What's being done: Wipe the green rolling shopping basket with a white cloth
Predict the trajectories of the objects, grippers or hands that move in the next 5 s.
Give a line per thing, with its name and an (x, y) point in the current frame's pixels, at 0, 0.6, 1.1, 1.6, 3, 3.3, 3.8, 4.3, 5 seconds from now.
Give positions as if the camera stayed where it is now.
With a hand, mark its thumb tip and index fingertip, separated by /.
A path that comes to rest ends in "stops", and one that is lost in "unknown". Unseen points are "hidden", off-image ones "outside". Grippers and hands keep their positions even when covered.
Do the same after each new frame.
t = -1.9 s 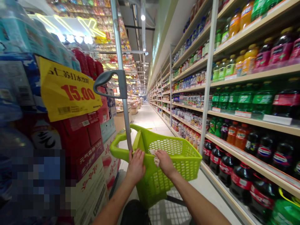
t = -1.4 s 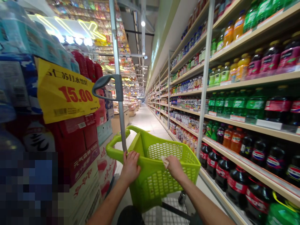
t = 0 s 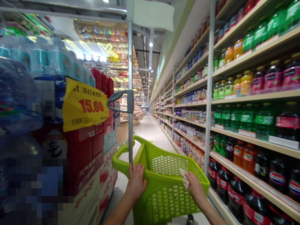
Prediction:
green rolling shopping basket: (163, 180) (166, 181) (169, 182) (173, 183) (173, 181) (171, 175) (166, 175) (166, 175) (175, 180)
white cloth: (185, 179) (137, 155) (136, 156) (143, 166) (144, 172) (161, 183) (168, 182) (163, 175) (176, 168)
left hand: (141, 178)/(146, 168) (135, 159)/(136, 146) (132, 156)/(132, 144) (137, 163)/(147, 155) (138, 168)/(141, 165) (156, 178)/(163, 171) (164, 177)/(169, 167) (160, 171)/(166, 164) (175, 175)/(176, 164)
right hand: (187, 182)/(181, 174) (159, 168)/(156, 162) (165, 182)/(161, 175) (168, 183)/(163, 176) (173, 173)/(170, 171) (165, 170)/(161, 164) (172, 174)/(168, 166) (176, 177)/(174, 164) (191, 176)/(187, 169)

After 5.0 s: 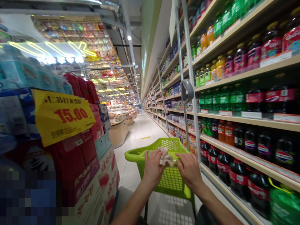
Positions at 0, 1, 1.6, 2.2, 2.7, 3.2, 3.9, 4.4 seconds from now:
white cloth: (165, 157) (149, 151) (150, 156) (159, 156) (168, 155) (169, 156) (140, 156) (144, 156)
left hand: (165, 163)/(165, 154) (150, 153)/(151, 151) (147, 160)/(150, 153) (152, 160)/(158, 153) (168, 157)/(172, 153) (166, 157)/(170, 154) (138, 159)/(142, 153) (141, 159)/(145, 152)
right hand: (178, 161)/(175, 156) (178, 156)/(176, 155) (175, 154)/(174, 153) (177, 154)/(177, 153) (180, 155)/(178, 154) stops

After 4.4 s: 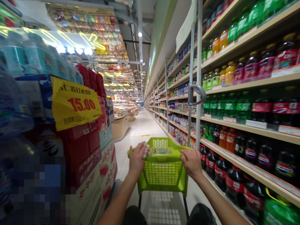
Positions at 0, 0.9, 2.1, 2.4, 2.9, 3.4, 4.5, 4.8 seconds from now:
white cloth: (146, 151) (162, 154) (183, 149) (189, 149) (175, 149) (175, 153) (164, 152) (187, 145)
left hand: (144, 153)/(148, 147) (156, 163)/(153, 148) (156, 162)/(154, 149) stops
right hand: (181, 153)/(180, 153) (161, 155)/(159, 151) (180, 154)/(179, 150) (190, 149)/(188, 147) (178, 161)/(171, 157) (177, 149)/(173, 149) (167, 155)/(163, 149) (186, 147)/(184, 144)

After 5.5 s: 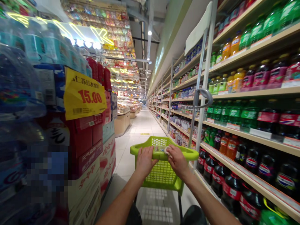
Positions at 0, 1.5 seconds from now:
white cloth: (167, 151) (151, 147)
left hand: (156, 158)/(154, 147) (151, 149)/(153, 145)
right hand: (171, 155)/(167, 150) (178, 149)/(176, 143)

